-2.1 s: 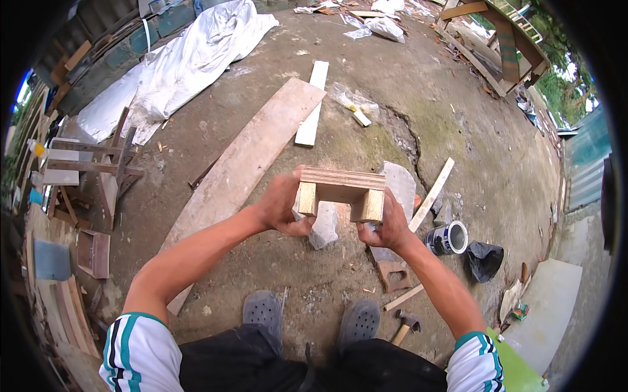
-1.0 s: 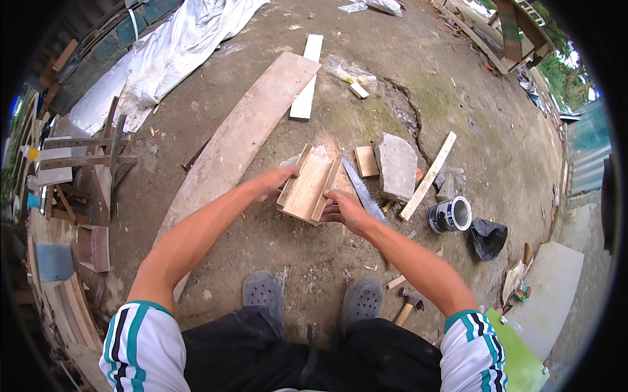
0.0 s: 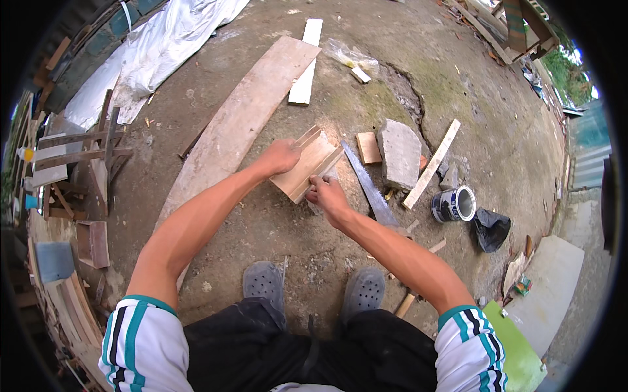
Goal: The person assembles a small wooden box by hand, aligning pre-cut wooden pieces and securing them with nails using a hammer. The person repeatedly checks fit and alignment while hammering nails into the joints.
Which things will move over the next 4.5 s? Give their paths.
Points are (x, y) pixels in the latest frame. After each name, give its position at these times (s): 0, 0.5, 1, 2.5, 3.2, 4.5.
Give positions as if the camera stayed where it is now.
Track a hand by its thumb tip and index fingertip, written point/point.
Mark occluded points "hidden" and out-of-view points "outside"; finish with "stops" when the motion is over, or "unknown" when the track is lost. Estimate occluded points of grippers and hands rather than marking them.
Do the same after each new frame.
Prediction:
rectangular plywood panel: (307, 165) (311, 166) (311, 166) (309, 165) (304, 167) (328, 170)
white-faced wooden strip: (299, 143) (304, 142) (305, 143) (299, 151) (295, 147) (303, 172)
short plain wooden strip: (319, 173) (320, 175) (320, 175) (324, 175) (321, 176) (352, 186)
left hand: (299, 148)/(295, 149) (302, 156)/(292, 157) (305, 155)/(291, 156) (302, 184)/(279, 151) (293, 152)/(284, 162) (293, 196)/(293, 131)
right hand: (312, 176)/(310, 179) (312, 179)/(311, 183) (316, 176)/(333, 161) (340, 157)/(341, 152) (325, 162)/(328, 167) (348, 187)/(354, 139)

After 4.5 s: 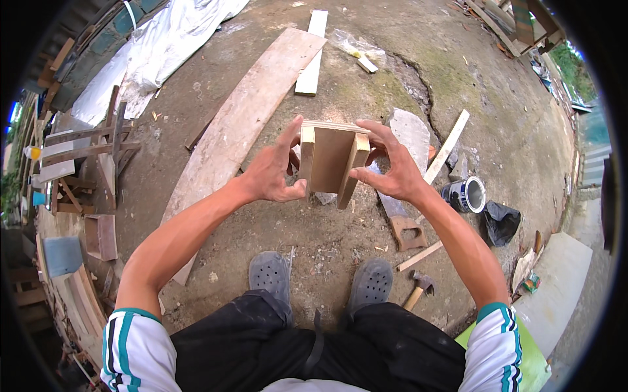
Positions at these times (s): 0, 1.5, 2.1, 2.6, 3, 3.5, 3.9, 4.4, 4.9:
rectangular plywood panel: (333, 157) (328, 196) (319, 145) (336, 145) (335, 152) (323, 182) (332, 195) (368, 242) (380, 239)
white-faced wooden strip: (307, 160) (307, 198) (321, 163) (330, 159) (333, 165) (319, 156) (337, 169) (387, 224) (398, 221)
short plain wooden strip: (354, 170) (346, 208) (357, 250) stops
left hand: (298, 184)/(297, 118) (313, 203)/(309, 155) (312, 181)/(320, 121) (311, 165)/(330, 138) (317, 176)/(335, 143) (317, 172)/(324, 149) (345, 184)/(340, 169) (400, 235)/(373, 228) (407, 231)/(390, 221)
right hand: (353, 174)/(358, 125) (354, 191)/(357, 172) (364, 171)/(370, 142) (347, 159)/(361, 126) (347, 178)/(350, 144) (345, 155)/(345, 157) (360, 170)/(357, 174) (400, 231)/(396, 230) (413, 231)/(409, 222)

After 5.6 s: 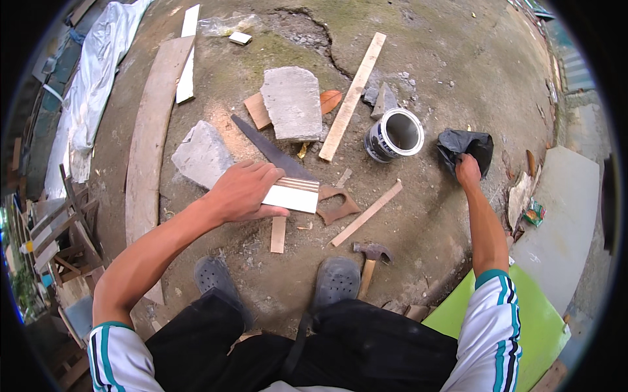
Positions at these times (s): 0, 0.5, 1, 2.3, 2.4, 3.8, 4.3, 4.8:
rectangular plywood panel: (289, 183) (283, 179) (277, 181) (205, 210) (204, 211) (246, 197) (242, 183) (234, 188)
white-faced wooden strip: (283, 198) (277, 199) (267, 202) (199, 235) (198, 236) (231, 197) (232, 201) (228, 211)
metal nail: hidden hidden hidden (196, 249) (195, 252) (257, 185) (259, 188) (250, 207)
left hand: (285, 217)/(278, 175) (280, 222)/(273, 166) (267, 225)/(263, 166) (201, 265)/(201, 186) (200, 266)/(198, 187) (229, 223)/(234, 167) (234, 225)/(232, 168) (231, 240)/(225, 172)
right hand: (459, 158)/(458, 156) (460, 158)/(461, 154) (468, 151)/(470, 152) (202, 263)/(199, 242) (202, 265)/(198, 245) (251, 201)/(266, 185) (255, 205)/(265, 185) (247, 226)/(253, 201)

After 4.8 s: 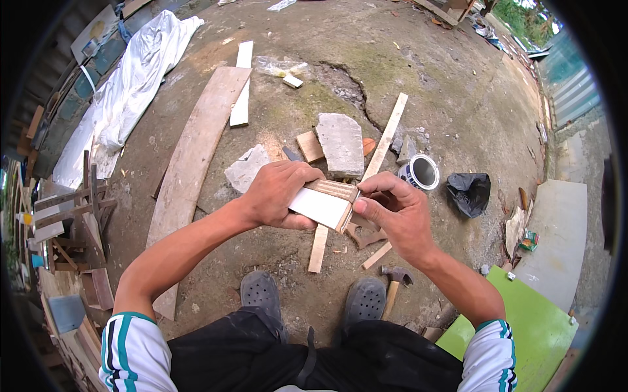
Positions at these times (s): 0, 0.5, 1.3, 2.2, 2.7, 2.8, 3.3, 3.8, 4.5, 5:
rectangular plywood panel: (326, 189) (333, 216) (329, 228) (328, 203) (281, 229) (265, 229) (250, 195) (253, 189) stops
white-faced wooden strip: (316, 208) (321, 195) (326, 196) (310, 202) (279, 201) (265, 201) (250, 169) (255, 162) (251, 165) (246, 167)
metal nail: (357, 194) (364, 179) (358, 185) (350, 185) (326, 180) (324, 178) (308, 185) (309, 185) hidden hidden
left hand: (317, 231)/(316, 178) (325, 212)/(323, 182) (321, 201)/(326, 200) (312, 219)/(312, 183) (283, 206)/(274, 206) (269, 204)/(259, 205) (257, 167)/(244, 180) (260, 163)/(246, 180) (256, 163)/(247, 172) (257, 162)/(247, 171)
right hand: (356, 206)/(357, 192) (365, 185)/(363, 181) (360, 182)/(359, 187) (352, 188)/(351, 188) (338, 171)/(337, 176) (336, 167)/(333, 172) (305, 174)/(306, 175) (308, 185)/(310, 184) (275, 152)/(281, 166) (264, 155)/(277, 168)

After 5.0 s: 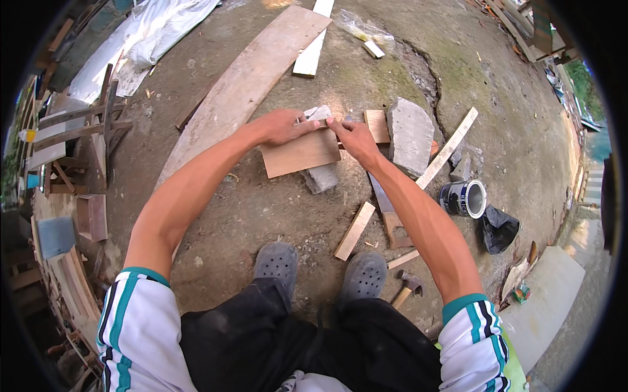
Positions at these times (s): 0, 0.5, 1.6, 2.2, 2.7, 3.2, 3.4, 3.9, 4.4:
white-faced wooden strip: (302, 125) (304, 125) (298, 129) (301, 126) (302, 126) (303, 126) (308, 125) (316, 123) (317, 124)
left hand: (320, 126)/(301, 129) (304, 138)/(305, 124) (270, 138)/(268, 141) (275, 125)/(273, 132) (272, 128)/(268, 134) (273, 125)/(276, 119) (312, 123)/(315, 114) (316, 130)/(322, 123) (315, 133)/(322, 122)

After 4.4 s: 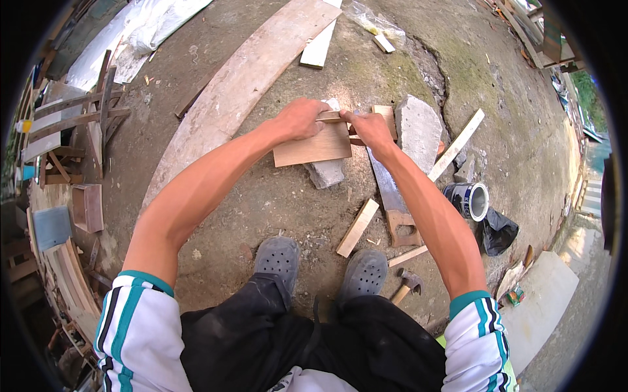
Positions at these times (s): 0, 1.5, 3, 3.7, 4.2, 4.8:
white-faced wooden strip: (324, 117) (329, 115) (328, 116) (317, 119) (314, 118) (312, 122)
metal nail: hidden (358, 99) (352, 102) (351, 103) (351, 101) (320, 105)
left hand: (322, 127)/(329, 115) (324, 123)/(330, 111) (324, 124)/(329, 109) (314, 128)/(322, 109) (310, 127)/(313, 114) (312, 126)/(311, 113)
right hand: (340, 112)/(345, 128) (350, 101)/(350, 97) (348, 109)/(350, 97) (348, 109)/(349, 97) (350, 108)/(350, 94) (320, 110)/(318, 101)

